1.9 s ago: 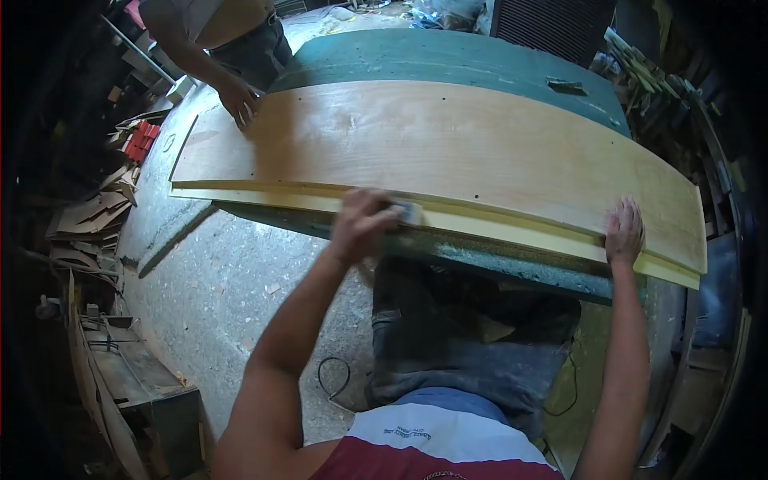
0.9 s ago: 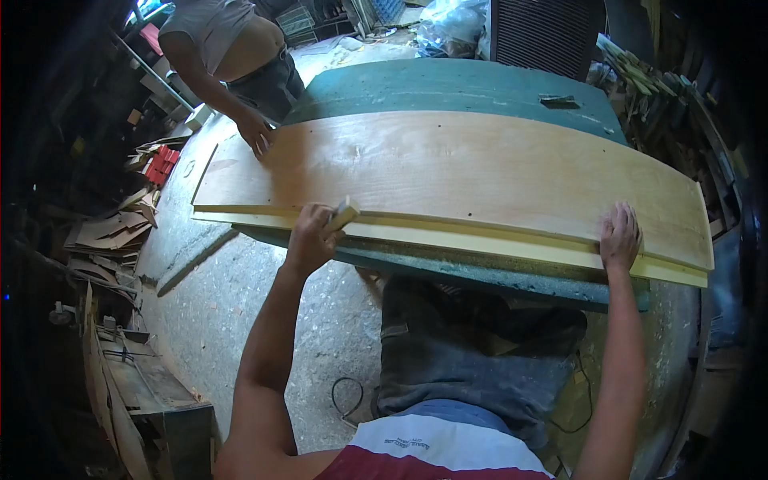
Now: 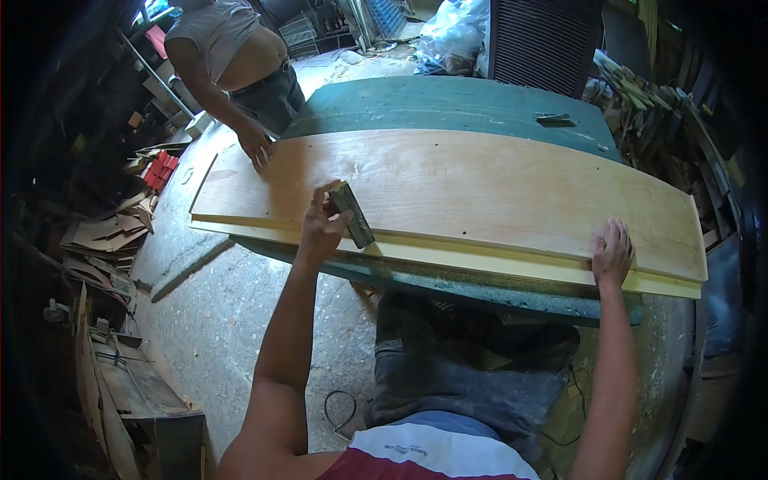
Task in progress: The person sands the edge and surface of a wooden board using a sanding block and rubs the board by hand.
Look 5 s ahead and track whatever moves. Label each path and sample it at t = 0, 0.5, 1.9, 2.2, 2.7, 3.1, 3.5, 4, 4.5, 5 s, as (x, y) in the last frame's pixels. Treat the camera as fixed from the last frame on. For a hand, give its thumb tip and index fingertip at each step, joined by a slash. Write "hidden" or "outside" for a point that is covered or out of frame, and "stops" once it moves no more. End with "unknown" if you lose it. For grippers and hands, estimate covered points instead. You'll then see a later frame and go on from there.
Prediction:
wooden sanding block with dark sandpaper: (352, 215) (351, 221) (432, 247) (382, 235) (495, 251) (350, 241) (471, 247) (464, 249) (449, 249) (446, 243)
left hand: (350, 213)/(339, 183) (351, 224)/(341, 197) (435, 257)/(443, 239) (386, 246)/(391, 223) (496, 261)/(504, 241) (360, 250)/(361, 228) (473, 259)/(474, 239) (465, 254)/(473, 223) (374, 234)/(370, 220) (372, 243)/(367, 223)
right hand: (600, 234)/(612, 219) (601, 234)/(612, 220) (602, 235)/(612, 221) (601, 235)/(612, 221) (604, 235)/(613, 221) (604, 233)/(612, 221) (608, 234)/(615, 223) (468, 267)/(473, 236) (468, 258)/(460, 233) (452, 250)/(454, 233)

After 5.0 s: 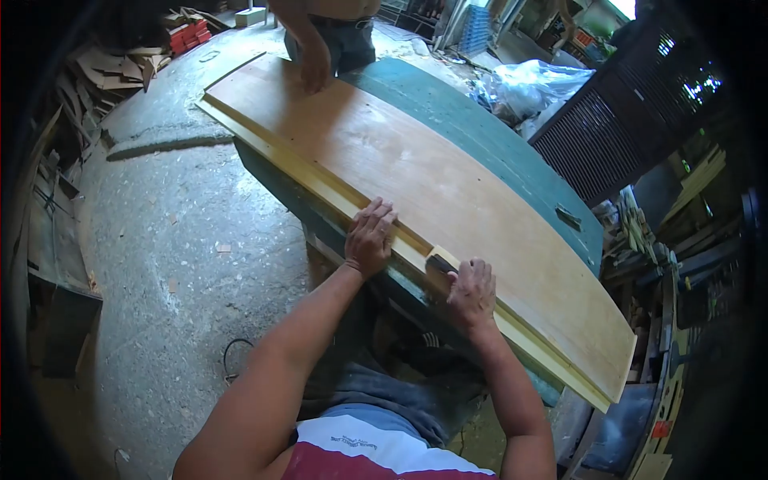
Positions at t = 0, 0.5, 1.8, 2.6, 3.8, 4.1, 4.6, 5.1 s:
wooden sanding block with dark sandpaper: (448, 266) (446, 271) (342, 199) (416, 232) (345, 187) (448, 259) (382, 209) (485, 304)
left hand: (384, 229)/(392, 210) (387, 231)/(395, 215) (356, 246)/(342, 222) stops
right hand: (450, 276)/(460, 262) (444, 278)/(457, 268) (338, 205)/(349, 191) (414, 243)/(425, 229) (348, 195)/(353, 182) (451, 273)/(459, 258) (383, 215)/(390, 207) (483, 314)/(495, 298)

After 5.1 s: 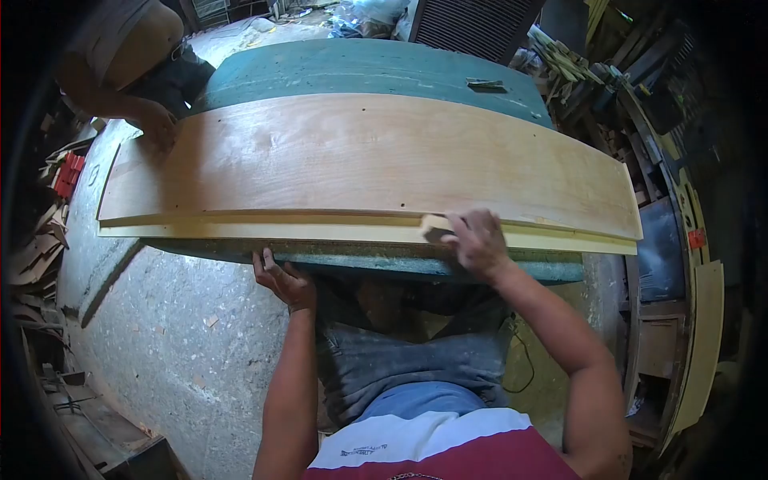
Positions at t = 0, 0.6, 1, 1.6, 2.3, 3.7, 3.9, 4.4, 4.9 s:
wooden sanding block with dark sandpaper: (444, 229) (396, 224) (234, 222) (248, 229) (371, 248) (463, 232) (357, 224) (491, 227) (372, 223)
right hand: (448, 240)/(450, 218) (398, 233)/(401, 213) (237, 230)/(242, 214) (252, 240)/(252, 221) (372, 250)/(373, 229) (468, 242)/(471, 223) (364, 227)/(367, 214) (495, 235)/(497, 215) (378, 229)/(382, 211)

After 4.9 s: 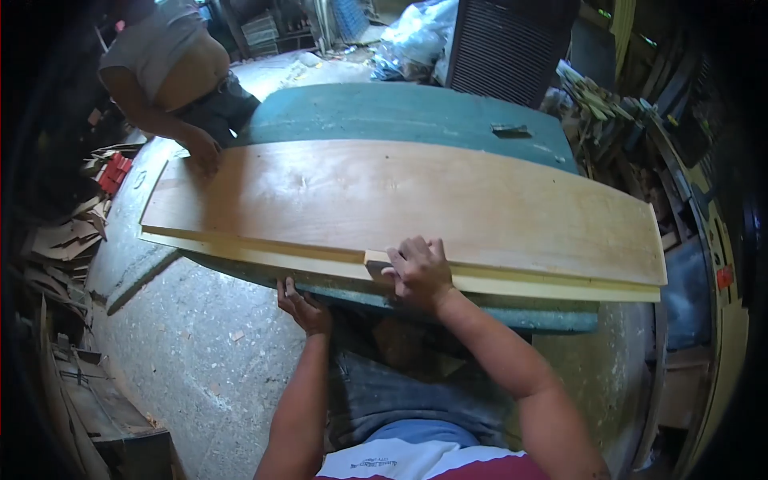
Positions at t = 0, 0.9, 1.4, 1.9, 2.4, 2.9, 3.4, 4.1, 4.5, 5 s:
wooden sanding block with dark sandpaper: (384, 265) (419, 269) (321, 256) (356, 260) (373, 265) (257, 259) (348, 273) (465, 285) (341, 262) (511, 278)
right hand: (389, 271)/(393, 255) (430, 276)/(425, 257) (328, 269)/(336, 258) (362, 270)/(365, 254) (381, 274)/(385, 260) (262, 267)/(265, 250) (355, 281)/(352, 262) (469, 295)/(470, 276) (350, 272)/(355, 258) (515, 285)/(517, 266)

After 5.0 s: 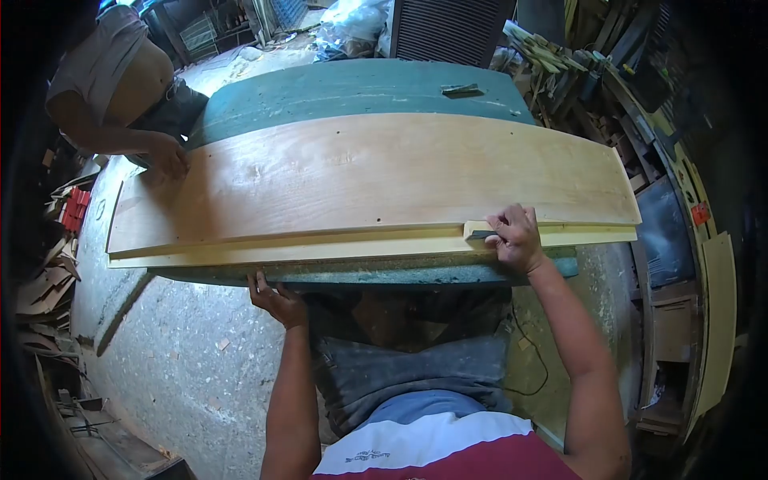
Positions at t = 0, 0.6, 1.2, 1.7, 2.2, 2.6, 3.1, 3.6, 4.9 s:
wooden sanding block with dark sandpaper: (482, 233) (384, 233) (415, 225) (346, 235) (487, 230) (408, 234) (517, 231) (516, 228) (414, 234)
left hand: (276, 281)/(257, 271) (408, 262)/(420, 226) (408, 240)/(411, 212) (346, 251)/(349, 229) (489, 245)/(485, 226) (412, 246)/(406, 226) (515, 241)/(515, 225) (518, 240)/(516, 223) (414, 248)/(412, 228)
right hand: (488, 239)/(486, 220) (400, 236)/(399, 223) (415, 233)/(410, 197) (560, 208)/(571, 197) (561, 210)/(573, 197) (560, 200)/(572, 197) (562, 203)/(571, 195) (562, 202)/(572, 194) (568, 201)/(574, 198)

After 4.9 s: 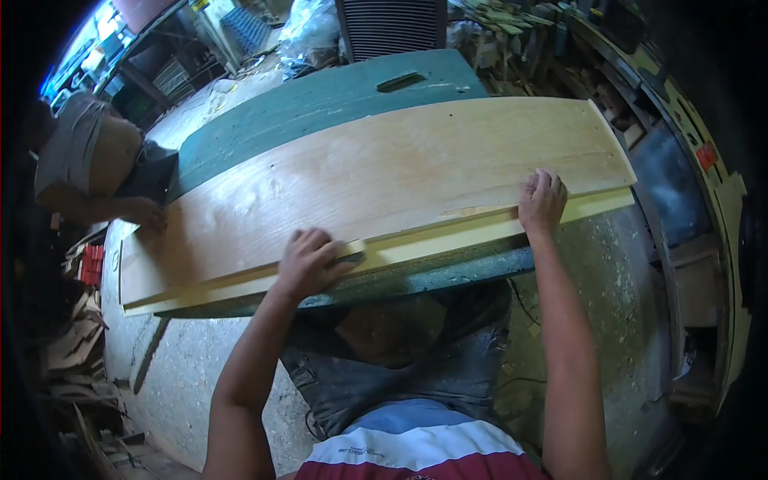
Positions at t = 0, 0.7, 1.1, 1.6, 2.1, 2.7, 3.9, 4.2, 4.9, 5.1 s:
wooden sanding block with dark sandpaper: (344, 253) (227, 301) (255, 399) (282, 406) (287, 409) (236, 369) (272, 392) (271, 390) (250, 364) (219, 315)
left hand: (349, 267)/(341, 248) (238, 310)/(227, 300) (244, 391)/(248, 394) (277, 398)/(275, 399) (281, 401)/(280, 403) (227, 360)/(228, 359) (262, 386)/(261, 388) (262, 383)/(259, 385) (256, 365)/(247, 364) (224, 322)/(212, 314)
right hand: (532, 176)/(540, 170) (545, 189)/(565, 187) (380, 261)/(424, 229) (245, 360)/(222, 330) (287, 314)/(274, 278) (251, 333)/(239, 300) (248, 332)/(232, 298) (253, 320)/(233, 287) (265, 315)/(252, 279) (277, 313)/(264, 275)

